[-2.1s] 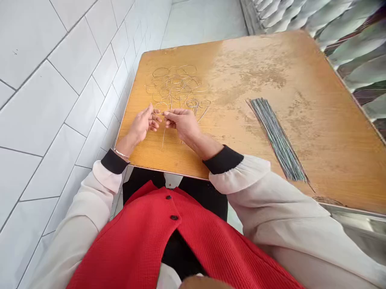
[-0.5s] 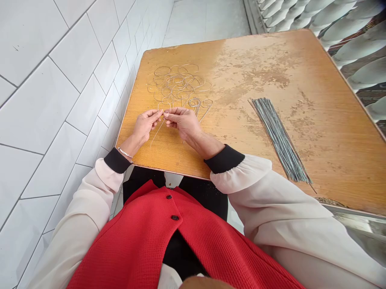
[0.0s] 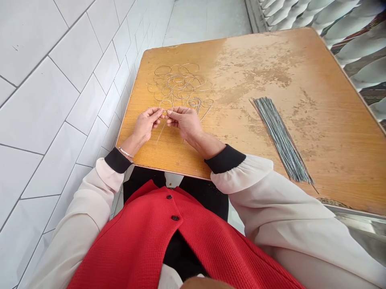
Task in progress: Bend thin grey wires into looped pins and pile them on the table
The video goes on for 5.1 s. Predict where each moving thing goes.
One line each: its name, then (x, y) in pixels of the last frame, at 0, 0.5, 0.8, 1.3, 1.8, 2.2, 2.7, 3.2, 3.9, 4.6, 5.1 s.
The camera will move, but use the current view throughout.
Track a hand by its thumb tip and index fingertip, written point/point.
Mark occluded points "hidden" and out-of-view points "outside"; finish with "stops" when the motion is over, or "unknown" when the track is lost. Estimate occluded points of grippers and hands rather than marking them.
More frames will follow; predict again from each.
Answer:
left hand: (162, 110)/(162, 114) (164, 111)/(164, 115) (164, 112)/(163, 116) (162, 112)/(162, 115) (161, 107)/(163, 115) (160, 110)/(162, 113) (162, 107)/(163, 108) (158, 105)/(157, 107) (163, 116)/(165, 108) (152, 138)/(153, 134) (158, 140)/(157, 140)
right hand: (164, 111)/(167, 115) (164, 113)/(168, 116) (165, 115)/(170, 116) (163, 116)/(166, 112) (164, 119)/(165, 112) (166, 119)/(162, 111) (167, 117)/(165, 108) (175, 114)/(169, 110) (171, 116)/(167, 117) (205, 137)/(196, 137) (164, 129)/(161, 134)

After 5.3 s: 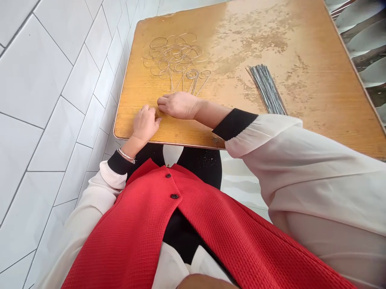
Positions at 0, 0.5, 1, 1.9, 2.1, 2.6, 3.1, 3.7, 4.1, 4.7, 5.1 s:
thin grey wire: (157, 108) (158, 108) (156, 105) (161, 105) (164, 101) (165, 97) (166, 93) (165, 100) (164, 105) (166, 102) (167, 100)
left hand: (158, 119)/(157, 118) (151, 118)/(156, 118) (151, 115)/(155, 117) (156, 117)/(157, 116) (155, 118)/(158, 118) (163, 117)/(162, 117) (164, 111)/(164, 115) (164, 118)/(164, 119) (162, 118)/(163, 119) (162, 120)/(162, 120) (158, 119)/(160, 121)
right hand: (162, 110)/(164, 113) (164, 108)/(163, 113) (159, 102)/(157, 106) (162, 95)/(164, 98) (164, 95)/(165, 97) (162, 98)/(165, 101) (161, 96)/(165, 99) (164, 96)/(164, 98) (162, 95)/(164, 99) (164, 97)/(165, 101) (165, 97)/(165, 101)

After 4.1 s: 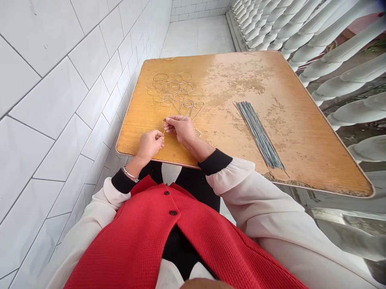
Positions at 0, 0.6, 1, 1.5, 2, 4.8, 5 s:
thin grey wire: (165, 127) (166, 125) (167, 123) (167, 123) (167, 123) (169, 118) (169, 118)
left hand: (162, 138)/(163, 139) (162, 140)/(163, 140) (159, 138)/(161, 140) (158, 139)/(162, 141) (162, 140)/(160, 144) (156, 132)/(158, 125) (156, 133)/(158, 126)

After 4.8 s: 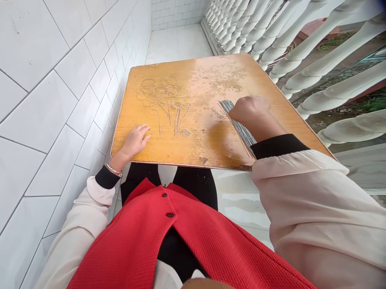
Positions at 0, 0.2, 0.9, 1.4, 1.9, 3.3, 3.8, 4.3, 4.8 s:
thin grey wire: hidden hidden (207, 97) (155, 119) (155, 113) (165, 103) (166, 106) (165, 106) (163, 111)
left hand: (148, 136)/(150, 129) (149, 137)/(150, 130) (151, 128)/(153, 120) (142, 117)/(146, 123) (142, 111)/(142, 117) (152, 101)/(157, 104) (144, 114)/(154, 111) (148, 118)/(151, 117) (159, 128)/(154, 127)

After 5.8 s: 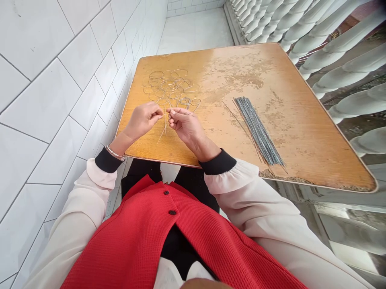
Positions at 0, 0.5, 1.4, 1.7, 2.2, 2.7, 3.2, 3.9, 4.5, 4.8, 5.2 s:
left hand: (160, 116)/(160, 119) (161, 115)/(163, 118) (159, 98)/(152, 115) (160, 96)/(155, 114) (160, 103)/(162, 113) (163, 102)/(164, 111) (159, 109)/(161, 102) (163, 116)/(160, 123) (163, 117)/(164, 118) (160, 116)/(156, 109) (158, 118)/(158, 121)
right hand: (166, 112)/(168, 111) (165, 111)/(168, 112) (162, 112)/(167, 118) (161, 115)/(167, 120) (160, 118)/(165, 121) (162, 115)/(166, 120) (166, 112)/(169, 116) (164, 111)/(166, 113) (162, 115)/(165, 113) stops

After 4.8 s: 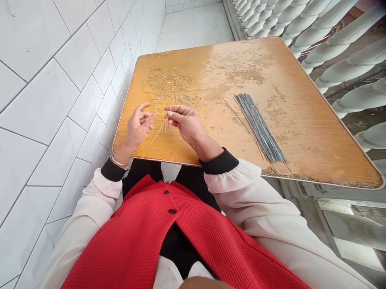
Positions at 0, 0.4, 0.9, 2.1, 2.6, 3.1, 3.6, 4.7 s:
thin grey wire: (167, 111) (166, 112) (166, 110) (168, 111) (166, 112) (165, 115) (166, 114) (167, 120)
left hand: (159, 115)/(155, 108) (157, 117)/(157, 120) (159, 112)/(158, 117) (161, 110)/(162, 115) (161, 112)/(160, 115) (162, 111)/(162, 116) (162, 117)/(163, 122) (168, 129)/(169, 132)

